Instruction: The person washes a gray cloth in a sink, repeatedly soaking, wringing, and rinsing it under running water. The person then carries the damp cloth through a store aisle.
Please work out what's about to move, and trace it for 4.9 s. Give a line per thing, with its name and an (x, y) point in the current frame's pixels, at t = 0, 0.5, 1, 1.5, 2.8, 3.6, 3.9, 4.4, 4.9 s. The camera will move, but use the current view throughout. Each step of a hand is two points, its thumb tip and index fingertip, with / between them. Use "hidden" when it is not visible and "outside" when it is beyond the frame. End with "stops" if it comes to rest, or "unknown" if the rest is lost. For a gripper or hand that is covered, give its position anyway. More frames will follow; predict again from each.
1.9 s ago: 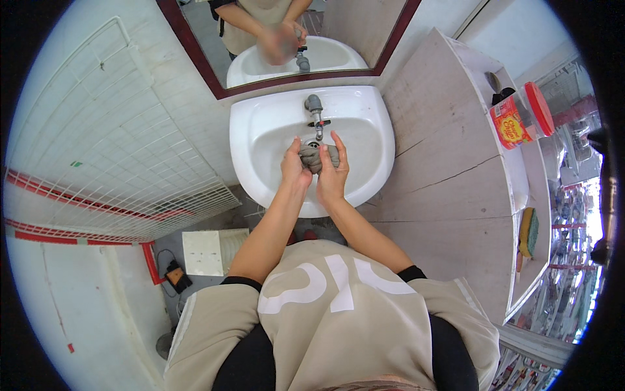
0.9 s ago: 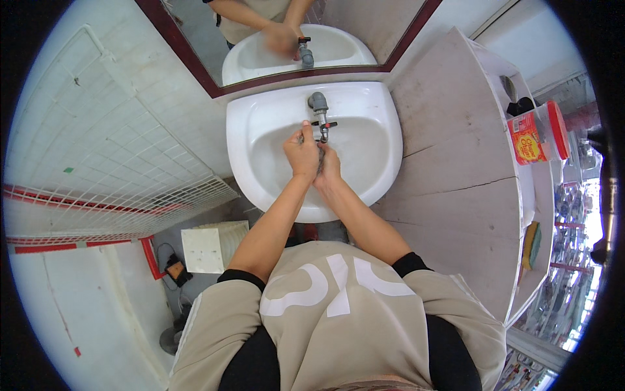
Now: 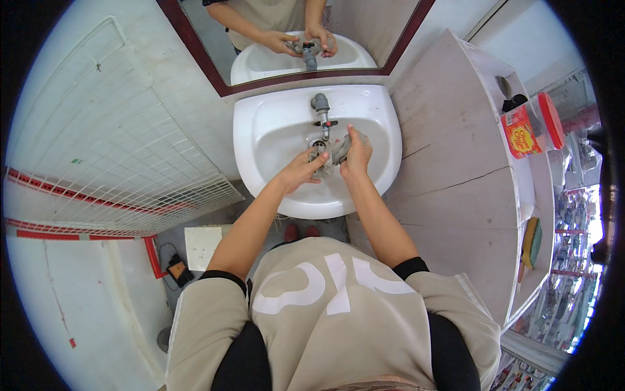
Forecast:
gray cloth: (332, 154) (324, 154) (317, 155) (325, 159) (330, 157) (325, 158) (322, 157) (319, 158) (320, 162)
left hand: (325, 153)/(324, 151) (315, 144)/(325, 143) (302, 134)/(306, 137) (311, 121)/(322, 146) (321, 145)/(325, 151) (317, 146)/(322, 145) (310, 140)/(313, 143) (291, 129)/(299, 142) (301, 128)/(303, 147)
right hand: (349, 126)/(351, 130) (330, 140)/(337, 140) (329, 150)/(329, 148) (331, 143)/(325, 147) (340, 141)/(333, 145) (331, 146)/(333, 149) (330, 148)/(329, 148) (340, 147)/(331, 152) (327, 151)/(325, 153)

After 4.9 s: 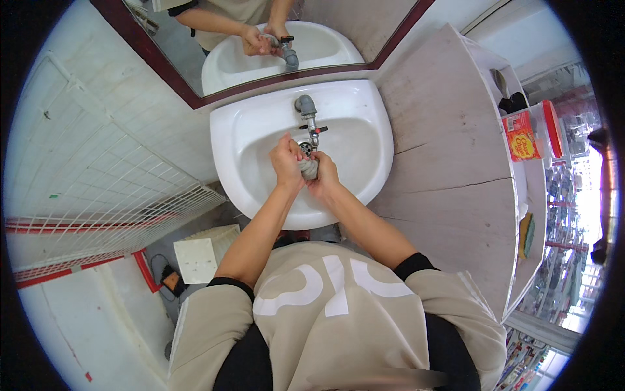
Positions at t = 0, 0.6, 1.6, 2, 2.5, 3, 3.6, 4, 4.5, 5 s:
gray cloth: (309, 167) (309, 165) (310, 168) (317, 185) (323, 165) (317, 161) (315, 165) (313, 158) (310, 159) (311, 165)
left hand: (285, 134)/(290, 155) (292, 138)/(296, 153) (280, 141)/(300, 143) (302, 152)/(323, 157) (302, 144)/(318, 144) (300, 145)/(311, 147) (300, 150)/(303, 156) (304, 145)/(303, 151) (301, 145)/(299, 153) (294, 150)/(301, 154)
right hand: (313, 152)/(312, 156) (313, 149)/(307, 154) (327, 180)/(322, 156) (319, 165)/(316, 155) (312, 168)/(322, 143) (307, 152)/(307, 157) (323, 144)/(318, 155) (317, 143)/(314, 147) (309, 144)/(309, 147) (316, 154)/(316, 142)

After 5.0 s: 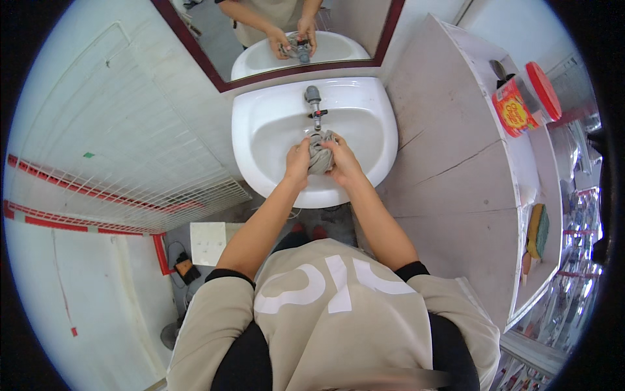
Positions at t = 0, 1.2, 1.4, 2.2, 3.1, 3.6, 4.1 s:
gray cloth: (320, 153) (297, 185) (312, 227) outside outside outside outside
left hand: (305, 139)/(313, 145) (284, 171)/(296, 161) (303, 220)/(317, 206) outside outside outside outside
right hand: (323, 141)/(326, 133) (295, 202)/(308, 185) (329, 237)/(328, 224) outside outside outside outside

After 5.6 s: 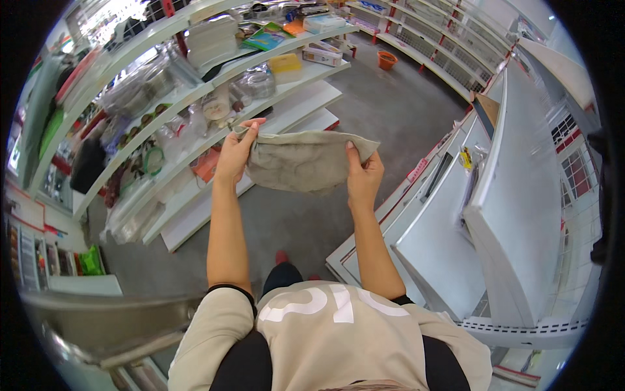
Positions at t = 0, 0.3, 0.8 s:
gray cloth: (303, 161) (309, 120) (309, 111)
left hand: (255, 125)/(264, 124) (275, 111)/(274, 104) (279, 102)/(285, 104)
right hand: (351, 143)/(349, 145) (359, 104)/(351, 118) (348, 107)/(347, 105)

